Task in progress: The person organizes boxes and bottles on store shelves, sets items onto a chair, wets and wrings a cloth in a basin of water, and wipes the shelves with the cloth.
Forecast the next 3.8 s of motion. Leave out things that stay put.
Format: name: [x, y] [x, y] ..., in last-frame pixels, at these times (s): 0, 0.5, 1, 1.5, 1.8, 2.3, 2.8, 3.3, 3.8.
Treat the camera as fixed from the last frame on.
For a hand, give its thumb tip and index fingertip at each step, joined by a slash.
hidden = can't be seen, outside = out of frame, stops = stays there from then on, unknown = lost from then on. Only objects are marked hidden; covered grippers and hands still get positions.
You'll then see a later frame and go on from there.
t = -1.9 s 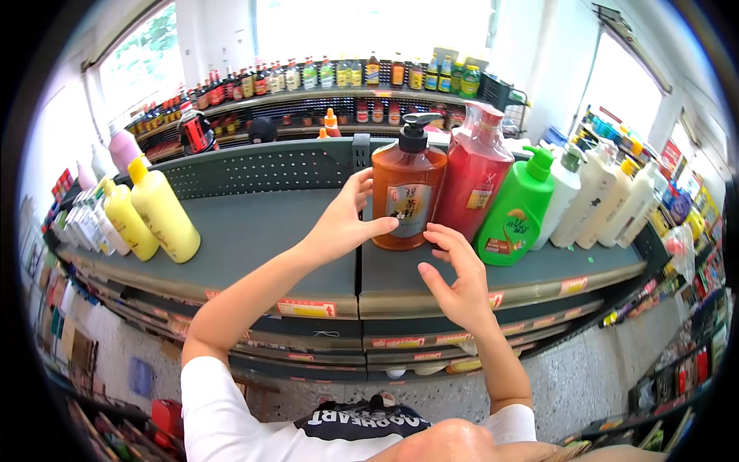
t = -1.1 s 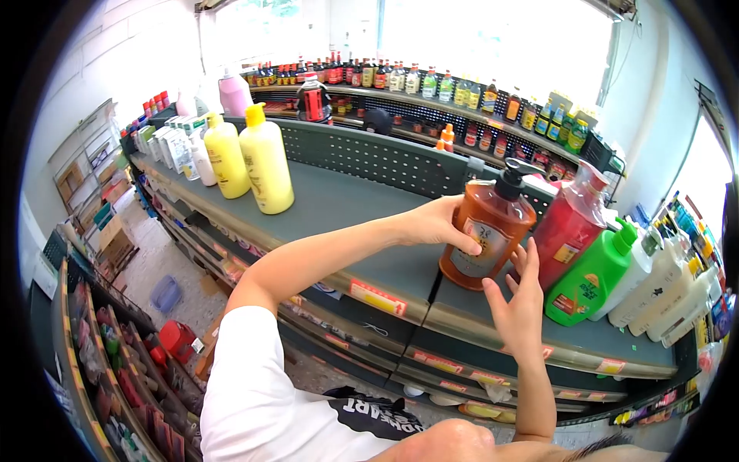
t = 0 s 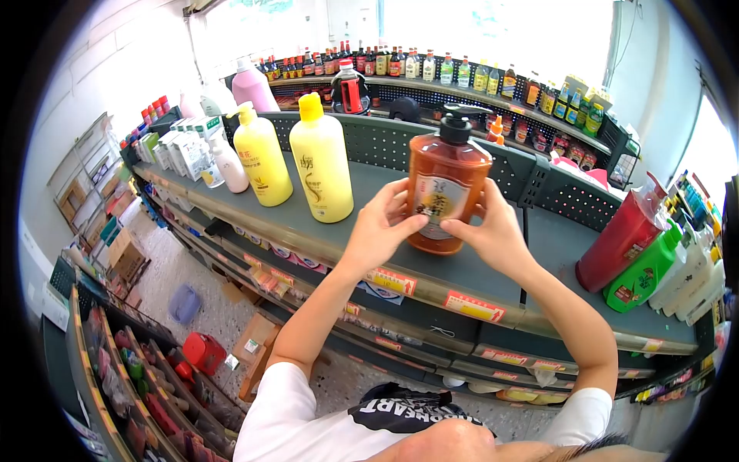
amber pump bottle: [445, 191] [412, 185] [409, 185] [402, 184] stops
red pump bottle: [621, 239] [621, 239] [621, 239] [621, 239] [621, 239] [619, 238] [613, 236] [562, 219] [516, 199]
left hand: [426, 218]/[415, 179] [395, 211]/[385, 174] [394, 211]/[384, 177] [389, 198]/[365, 161] [539, 235]/[548, 186] [624, 271]/[614, 216] [616, 266]/[604, 221] [566, 256]/[546, 204] [522, 234]/[499, 184]
right hand: [445, 223]/[466, 184] [414, 215]/[433, 176] [411, 216]/[429, 179] [485, 231]/[509, 175] [589, 274]/[615, 240] [626, 310]/[649, 285] [621, 298]/[646, 268] [559, 264]/[573, 216] [513, 241]/[526, 195]

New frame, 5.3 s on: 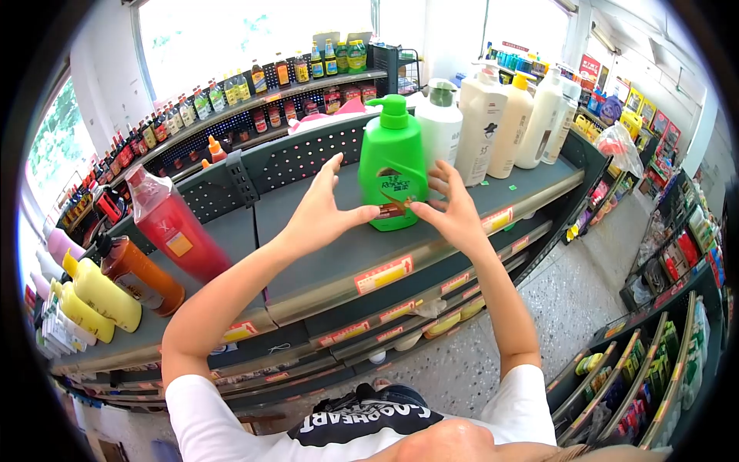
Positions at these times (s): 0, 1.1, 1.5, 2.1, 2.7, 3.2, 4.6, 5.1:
green pump bottle: [393, 167] [294, 195] [284, 198] [282, 200] [276, 206] stops
white bottle with gray-green cap: [439, 129] [439, 129] [439, 129] [439, 129] [439, 129] [435, 140] [392, 156] [392, 156]
left hand: [372, 209]/[341, 157] [287, 233]/[265, 194] [277, 234]/[258, 198] [281, 241]/[244, 195] [436, 185]/[404, 141] [448, 166]/[408, 136] [413, 177]/[390, 133] [486, 183]/[454, 154]
right hand: [415, 204]/[439, 160] [306, 234]/[310, 167] [294, 235]/[299, 170] [323, 220]/[333, 167] [449, 181]/[461, 142] [436, 179]/[446, 142] [479, 150]/[504, 122] [467, 155]/[485, 133]

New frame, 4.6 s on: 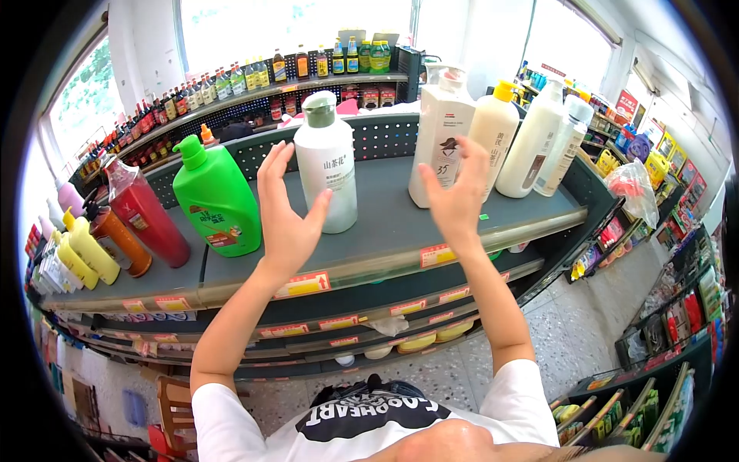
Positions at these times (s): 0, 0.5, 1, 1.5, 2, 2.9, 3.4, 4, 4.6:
cream bottle with hat logo: [441, 139] [440, 137] [428, 137] [426, 127] [413, 151] hidden hidden hidden hidden
left hand: [324, 192]/[293, 146] [429, 207]/[405, 170] [430, 210]/[401, 165] [428, 214]/[400, 171] [326, 292]/[307, 245] outside unknown
right hand: [423, 168]/[458, 137] [420, 173]/[452, 149] [409, 174]/[439, 149] [406, 180]/[432, 156] [384, 236]/[389, 215] [149, 450]/[141, 448] outside [103, 407]/[100, 404] [121, 395]/[118, 390]

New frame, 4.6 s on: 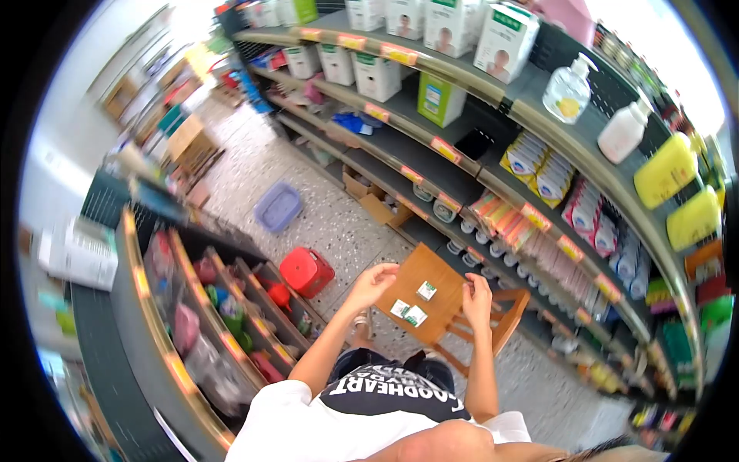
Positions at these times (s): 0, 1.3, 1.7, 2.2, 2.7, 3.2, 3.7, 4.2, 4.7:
slim white and green bulb box: hidden [417, 314] [423, 287] [371, 163] [302, 65] [290, 6] outside outside outside
left hand: [395, 278]/[398, 267] [403, 318]/[419, 301] [410, 297]/[422, 276] [360, 169]/[380, 149] [305, 92]/[322, 71] [294, 24]/[300, 7] outside [355, 3]/outside [358, 5]/outside
right hand: [467, 284]/[468, 275] [416, 326]/[428, 312] [419, 304]/[434, 285] [382, 171]/[400, 153] [316, 70]/[336, 51] [330, 32]/[336, 18] [340, 25]/[341, 18] [344, 24]/[348, 19] [347, 21]/[350, 16]

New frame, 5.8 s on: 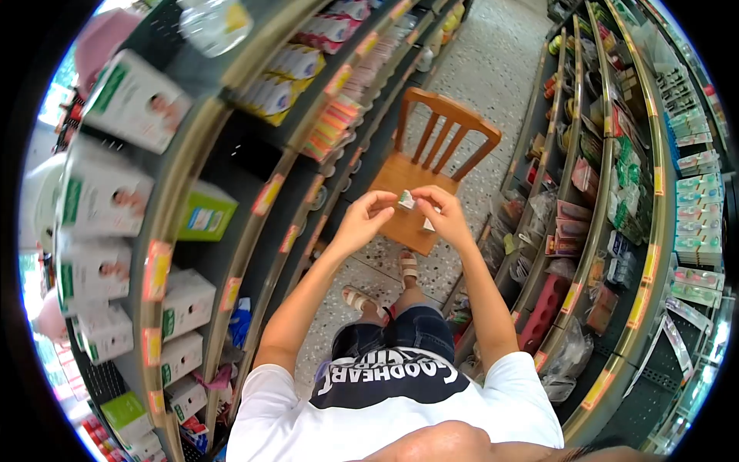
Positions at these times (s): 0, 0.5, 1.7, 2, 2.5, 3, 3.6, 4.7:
white and green bulb box: [431, 224] [431, 224] [322, 255] [224, 352] [162, 439] [108, 378] [110, 366] [111, 366]
left hand: [391, 210]/[395, 199] [432, 230]/[418, 214] [339, 273]/[307, 264] [233, 368]/[206, 360] [180, 453]/[149, 437] [117, 392]/[97, 375] [120, 380]/[101, 361] [373, 247]/[375, 220]
right hand: [420, 202]/[414, 194] [450, 219]/[449, 210] [344, 277]/[336, 238] [253, 361]/[217, 328] [186, 444]/[151, 424] [160, 402]/[135, 386] [162, 368]/[141, 351] [417, 217]/[415, 202]

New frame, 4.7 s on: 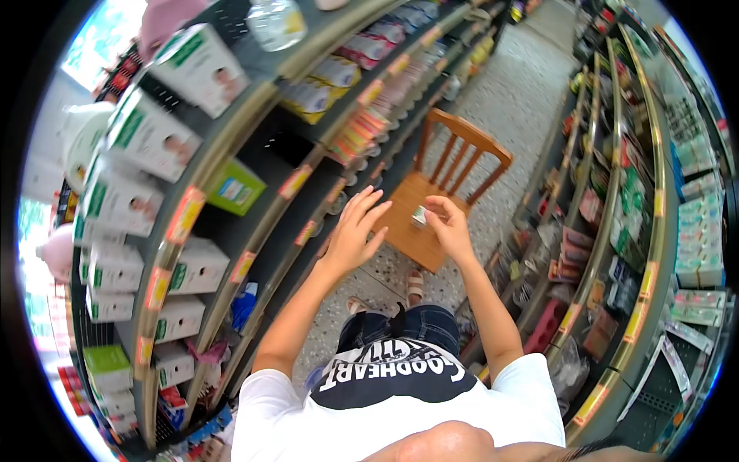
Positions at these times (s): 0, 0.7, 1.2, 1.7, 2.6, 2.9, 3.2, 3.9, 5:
white and green bulb box with loose flap: [421, 214] [421, 214] [422, 212] [385, 208] [161, 392] [127, 407] [92, 369] [94, 301] [78, 338]
left hand: [384, 230]/[389, 204] [423, 231]/[411, 212] [425, 224]/[413, 206] [377, 221]/[362, 204] [185, 400]/[158, 384] [146, 410]/[122, 400] [103, 378]/[91, 368] [99, 312]/[92, 298] [145, 361]/[133, 348]
right hand: [426, 213]/[426, 201] [453, 230]/[455, 218] [440, 228]/[440, 215] [402, 232]/[402, 197] [190, 395]/[150, 359] [156, 398]/[120, 379] [144, 370]/[123, 365] [147, 349]/[126, 341] [183, 327]/[165, 324]

